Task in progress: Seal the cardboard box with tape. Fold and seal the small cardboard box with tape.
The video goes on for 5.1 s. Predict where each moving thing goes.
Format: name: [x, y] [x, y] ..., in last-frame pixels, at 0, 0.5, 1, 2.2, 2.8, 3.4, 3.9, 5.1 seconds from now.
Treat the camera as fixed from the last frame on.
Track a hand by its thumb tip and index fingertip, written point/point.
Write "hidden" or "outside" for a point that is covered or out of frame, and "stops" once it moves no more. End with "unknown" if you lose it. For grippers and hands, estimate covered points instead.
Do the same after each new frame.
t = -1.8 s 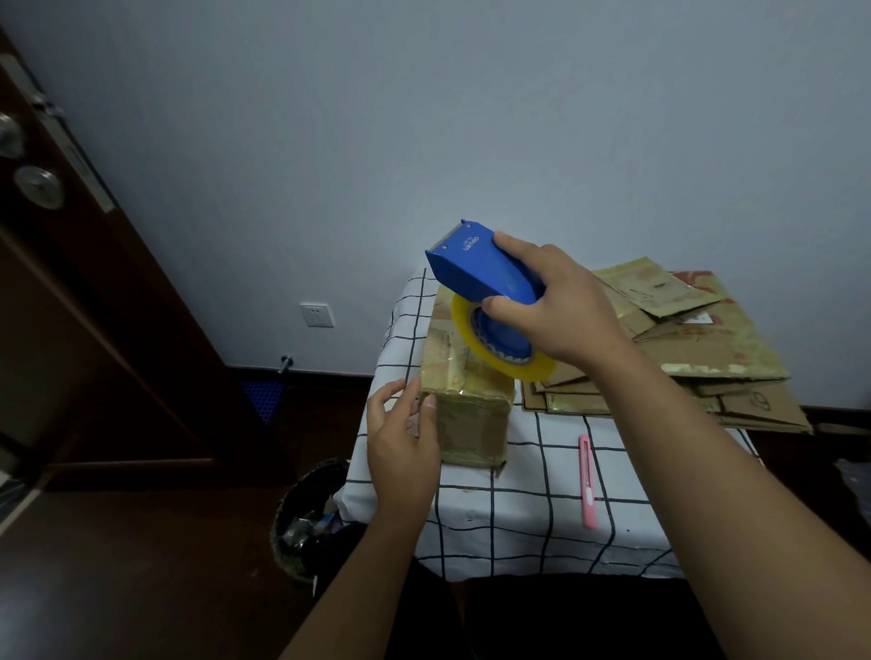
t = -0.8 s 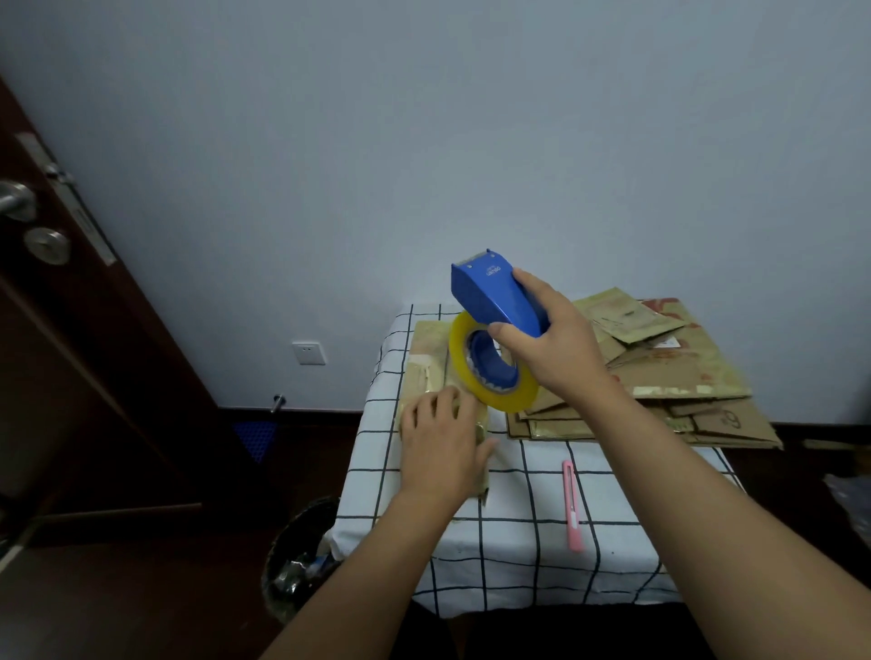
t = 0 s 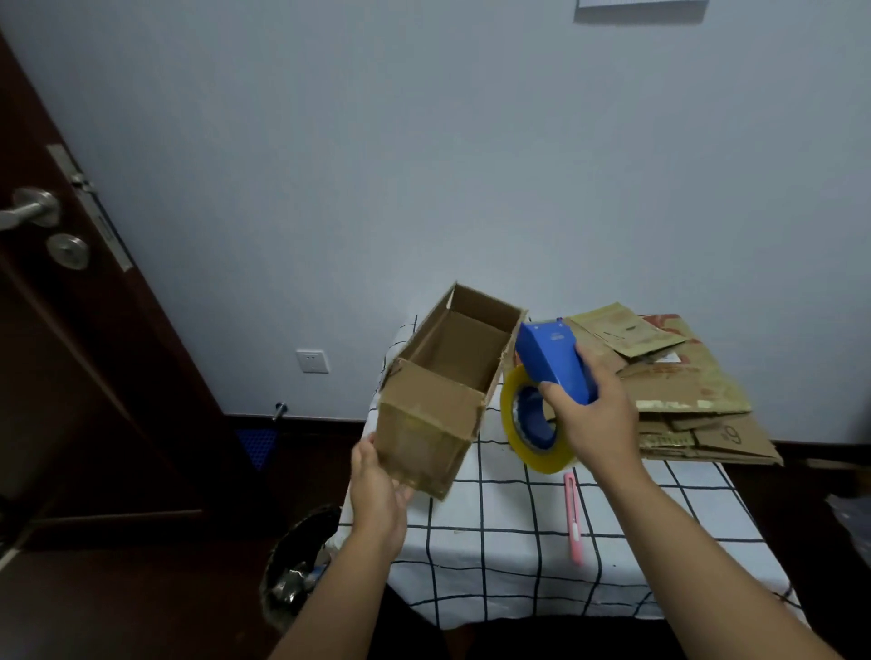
blue tape dispenser with yellow tape roll: [548, 391] [530, 424] [522, 433] [519, 344] [531, 330] [538, 327] [544, 332] [527, 441]
plain brown cardboard box: [446, 389] [447, 428] [430, 414] [441, 307] [465, 298] [492, 291] stops
left hand: [363, 442]/[385, 427] [450, 471]/[397, 441] [478, 451]/[366, 416] [456, 339]/[395, 322] [430, 315]/[420, 296] [480, 326]/[441, 296] [484, 346]/[493, 315] [486, 355]/[488, 315]
right hand: [544, 382]/[579, 341] [521, 417]/[554, 376] [526, 420]/[558, 387] [519, 336]/[544, 311] [530, 322]/[555, 297] [538, 323]/[562, 295] [542, 330]/[567, 302] [517, 447]/[532, 400]

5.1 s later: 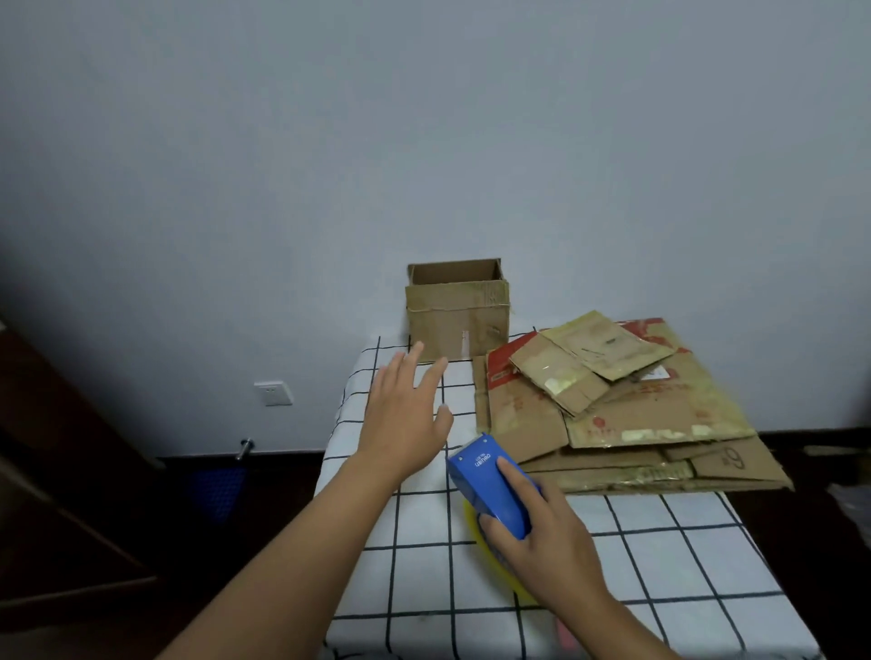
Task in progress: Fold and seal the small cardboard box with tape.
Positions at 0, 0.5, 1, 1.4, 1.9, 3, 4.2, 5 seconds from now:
blue tape dispenser with yellow tape roll: [497, 506] [679, 483] [678, 486] [681, 492] [666, 498] [479, 512] [480, 511] [451, 566]
small cardboard box with white label: [589, 358] [589, 358] [595, 347] [570, 355] [414, 506] [355, 504] [353, 495] [314, 462]
left hand: [443, 401]/[442, 350] [596, 387]/[583, 348] [605, 367]/[600, 359] [532, 338]/[538, 333] [355, 501]/[370, 517] [333, 495]/[324, 465] [323, 511]/[327, 460] [296, 492]/[289, 444]
right hand: [485, 516]/[501, 452] [670, 495]/[699, 440] [679, 508]/[691, 459] [672, 506]/[700, 457] [654, 508]/[681, 459] [472, 509]/[503, 458] [468, 520]/[497, 458] [420, 614]/[420, 537]

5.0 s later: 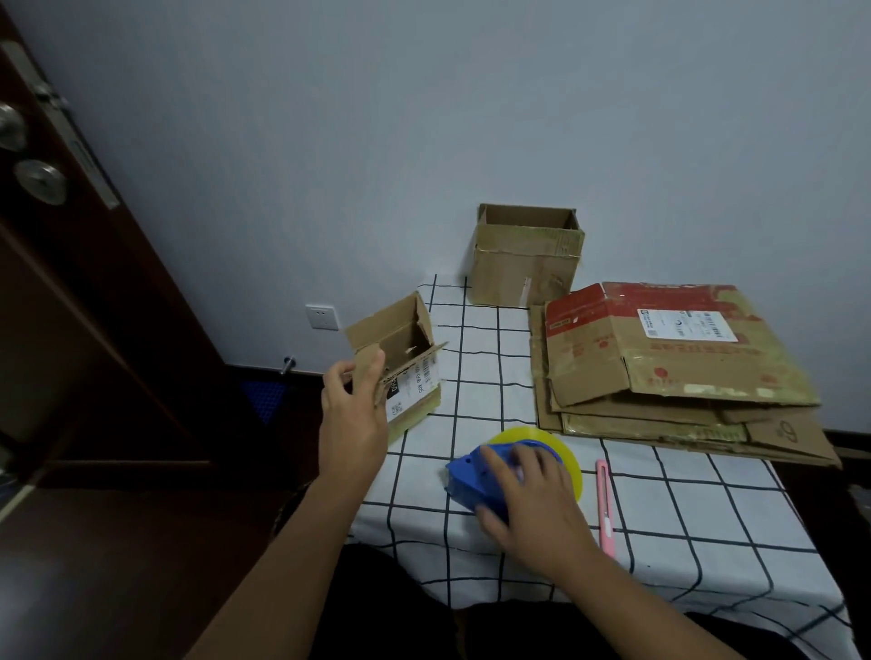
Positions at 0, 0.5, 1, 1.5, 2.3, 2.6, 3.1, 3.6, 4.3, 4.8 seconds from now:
small cardboard box with white label: [399, 367] [431, 363] [440, 370] [441, 371] [442, 377] [444, 370] [444, 385] [443, 382] [441, 401] [437, 399]
left hand: [381, 391]/[379, 347] [416, 397]/[412, 355] [424, 396]/[417, 373] [420, 372]/[410, 362] [420, 369]/[417, 328] [422, 359]/[420, 332] [436, 395]/[437, 355] [430, 392]/[432, 349] [423, 400]/[428, 359] [423, 405]/[424, 372]
right hand: [481, 510]/[484, 449] [456, 388]/[459, 345] [473, 392]/[472, 358] [474, 371]/[479, 334] [471, 366]/[489, 321] [471, 353]/[473, 331] [458, 389]/[462, 341] [448, 388]/[446, 345] [449, 403]/[456, 359] [449, 410]/[452, 368]

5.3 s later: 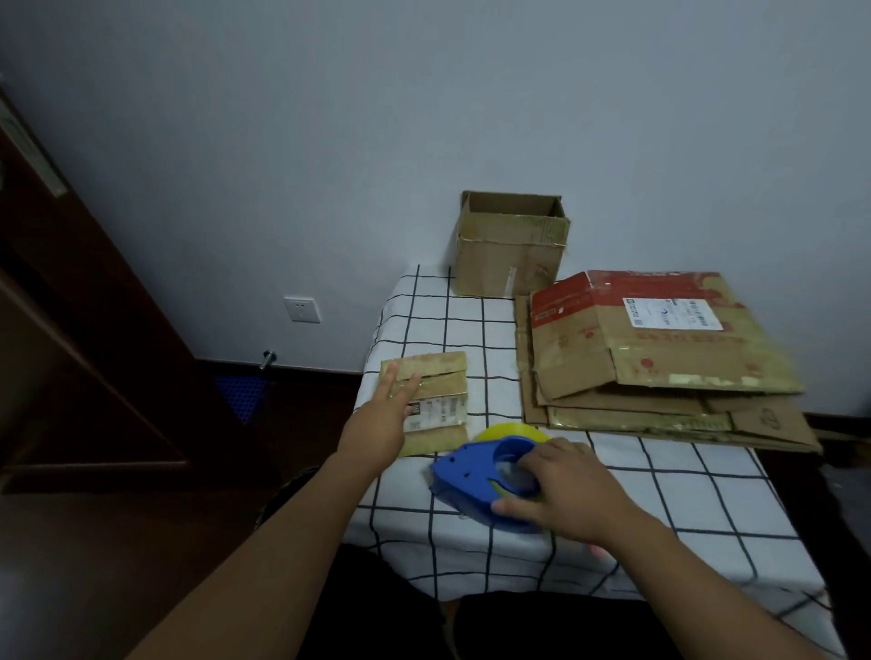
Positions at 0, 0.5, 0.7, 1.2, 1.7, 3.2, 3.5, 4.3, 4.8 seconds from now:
blue tape dispenser with yellow tape roll: [493, 476] [508, 469] [527, 425] [472, 339] [469, 353] [468, 366] [467, 367] [477, 367] [505, 373]
small cardboard box with white label: [426, 401] [428, 403] [438, 405] [451, 431] [450, 433] [443, 435] stops
left hand: [394, 417]/[415, 369] [401, 409]/[415, 370] [408, 412]/[428, 369] [437, 422]/[439, 389] [439, 415]/[440, 391] [412, 352]/[418, 346] [400, 344]/[409, 343] [401, 369]/[411, 360] [400, 379]/[406, 374]
right hand: [492, 498]/[523, 483] [513, 521]/[527, 499] [538, 475]/[549, 453] [489, 348]/[484, 349] [481, 343]/[489, 328] [467, 369]/[464, 313] [470, 369]/[461, 315] [465, 360]/[450, 313] [496, 375]/[467, 328]

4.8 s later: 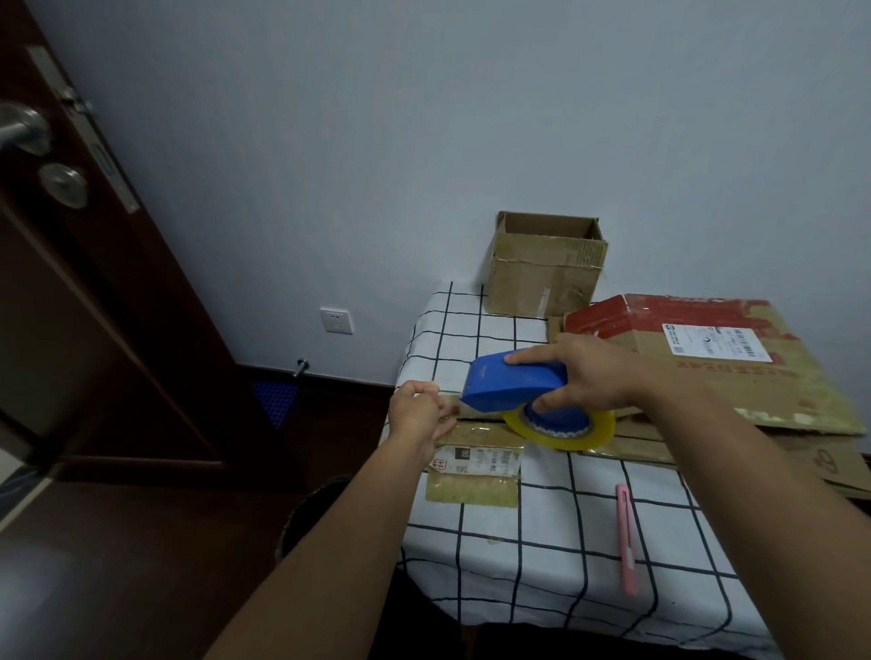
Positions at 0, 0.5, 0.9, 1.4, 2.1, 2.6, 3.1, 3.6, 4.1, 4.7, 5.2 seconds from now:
blue tape dispenser with yellow tape roll: [538, 396] [525, 402] [519, 404] [514, 403] [514, 405] [516, 404] [521, 406] [552, 422] [564, 432] [549, 445] [582, 459]
small cardboard box with white label: [475, 453] [475, 453] [475, 453] [475, 453] [475, 453] [472, 454] [469, 450] [464, 446] [469, 451] [457, 471] [461, 470]
left hand: [431, 396]/[437, 390] [423, 401]/[433, 410] [418, 412]/[427, 418] [419, 405]/[425, 413] [426, 412]/[427, 424] [461, 441]/[437, 395] [477, 452]/[461, 373] [464, 439]/[450, 379] [500, 455]/[502, 383] [498, 476]/[488, 415] [502, 478]/[496, 410]
right hand: [528, 397]/[500, 349] [514, 404]/[481, 360] [500, 406]/[465, 366] [495, 406]/[460, 367] [492, 405]/[459, 366] [493, 402]/[462, 365] [494, 402]/[471, 368] [530, 418]/[504, 375] [543, 434]/[519, 384] [532, 452]/[506, 400] [581, 468]/[548, 414]

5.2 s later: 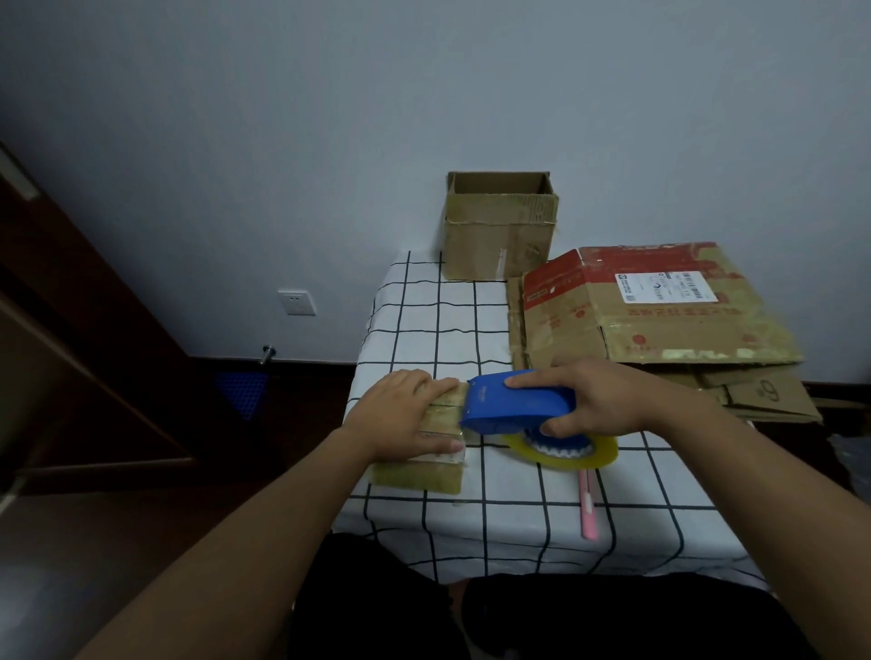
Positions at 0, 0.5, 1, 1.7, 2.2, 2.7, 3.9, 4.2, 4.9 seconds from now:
blue tape dispenser with yellow tape roll: [536, 414] [532, 422] [566, 421] [544, 429] [532, 428] [531, 436] [528, 438] [555, 427] [526, 441]
small cardboard box with white label: [423, 438] [421, 436] [426, 434] [425, 434] [418, 413] [426, 398] [431, 405] [432, 406] [412, 451]
left hand: [461, 441]/[454, 375] [465, 433]/[457, 373] [457, 404]/[464, 379] [470, 412]/[466, 384] [456, 422]/[463, 380] [440, 416]/[428, 367] [447, 438]/[438, 386] [443, 423]/[432, 380] [454, 365]/[478, 382]
right hand: [535, 423]/[501, 373] [530, 432]/[497, 381] [561, 434]/[524, 384] [514, 424]/[490, 391] [510, 404]/[517, 374] [514, 409]/[527, 375] [515, 412]/[530, 373] [547, 424]/[565, 368] [539, 470]/[545, 385]

